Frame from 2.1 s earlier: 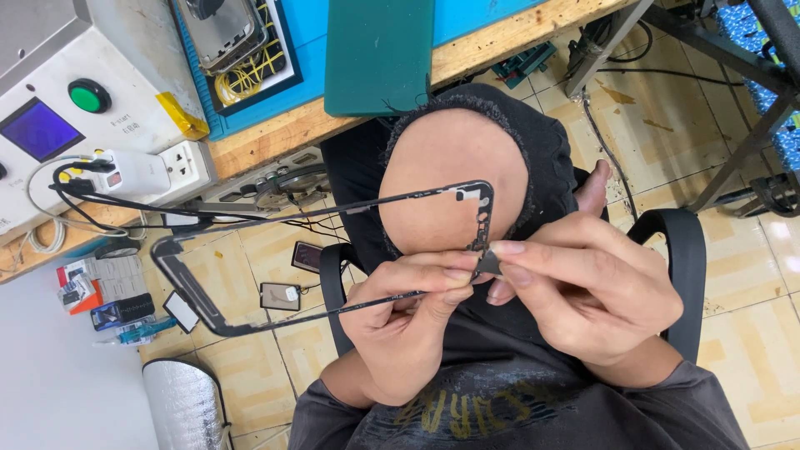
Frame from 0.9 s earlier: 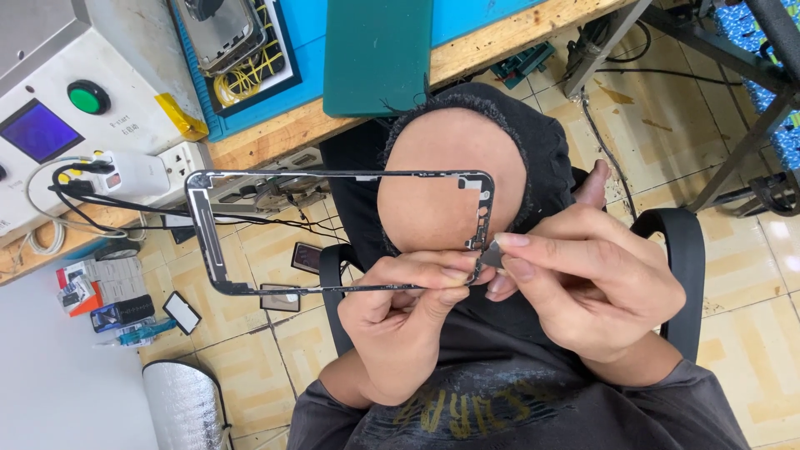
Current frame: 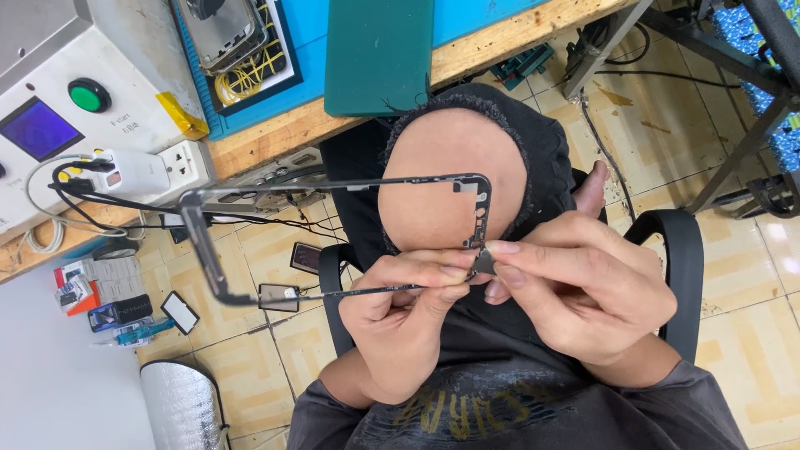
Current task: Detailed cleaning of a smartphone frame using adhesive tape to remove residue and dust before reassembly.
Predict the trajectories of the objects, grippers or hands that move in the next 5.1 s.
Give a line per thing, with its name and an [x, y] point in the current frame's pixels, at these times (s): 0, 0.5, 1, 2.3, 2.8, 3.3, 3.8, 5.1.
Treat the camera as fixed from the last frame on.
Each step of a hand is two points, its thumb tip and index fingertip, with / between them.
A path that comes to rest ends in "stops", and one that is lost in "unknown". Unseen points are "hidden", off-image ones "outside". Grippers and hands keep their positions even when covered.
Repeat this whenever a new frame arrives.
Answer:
black smartphone frame: [338, 240] [341, 236] [339, 239] [353, 228] [358, 225] [355, 222] stops
small metal razor blade: [486, 261] [495, 254] [491, 258] [495, 256] [495, 253] [491, 255] [490, 254] [530, 262]
right hand: [505, 260]/[504, 250] [515, 254]/[514, 242] [509, 259]/[510, 243] [504, 255]/[507, 234] [507, 253]/[509, 232] [501, 257]/[506, 234] [500, 255]/[507, 237] [525, 269]/[541, 216]

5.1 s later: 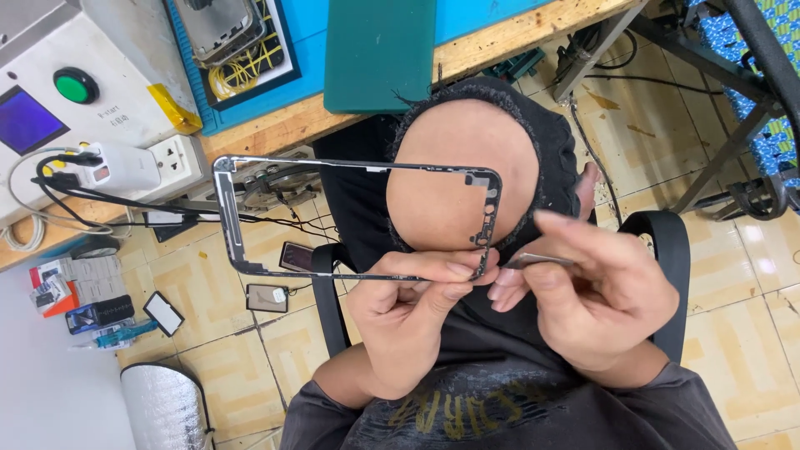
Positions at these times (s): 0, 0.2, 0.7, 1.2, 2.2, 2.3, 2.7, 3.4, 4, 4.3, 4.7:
black smartphone frame: [358, 221] [358, 226] [362, 270] [363, 285] [362, 270] [363, 262] [352, 282] [359, 261] [355, 272] [356, 268] [355, 264]
small metal razor blade: [538, 260] [568, 278] [521, 290] [513, 285] [500, 280] [498, 280] [499, 286] [494, 282] stops
left hand: [457, 288]/[457, 277] [461, 286]/[457, 278] [480, 293]/[467, 292] [443, 318]/[466, 286] [469, 295]/[460, 289] [472, 297]/[461, 288] [472, 299]/[457, 289] stops
right hand: [533, 267]/[549, 215] [569, 279]/[564, 257] [527, 287]/[532, 243] [530, 285]/[522, 264] [516, 285]/[514, 266] [513, 286]/[514, 265] [515, 290]/[520, 277] [509, 289]/[509, 271] stops

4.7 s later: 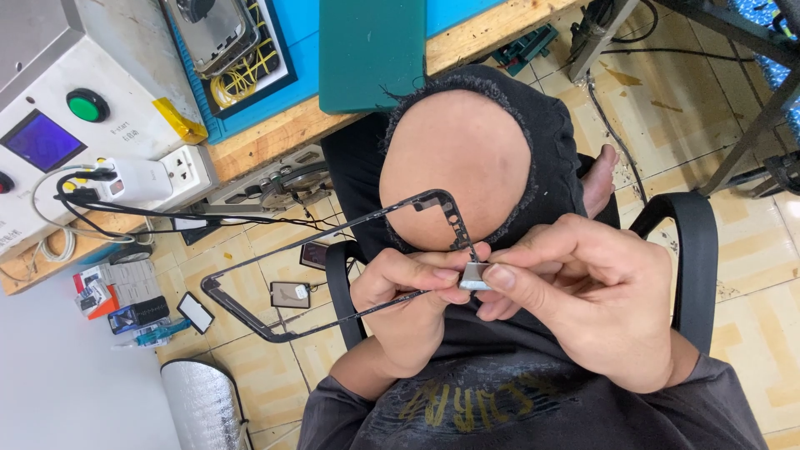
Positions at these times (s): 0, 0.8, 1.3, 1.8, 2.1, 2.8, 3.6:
black smartphone frame: [342, 267] [342, 268] [341, 265] [339, 263] [339, 262] [339, 262] [366, 234]
small metal razor blade: [478, 275] [477, 275] [475, 275] [475, 274] [475, 273] [473, 273] [533, 267]
right hand: [493, 281]/[497, 264] [494, 282]/[498, 265] [493, 281]/[495, 260] [491, 278]/[495, 260] [493, 277]/[497, 259] [490, 277]/[494, 259] [549, 282]/[537, 256]

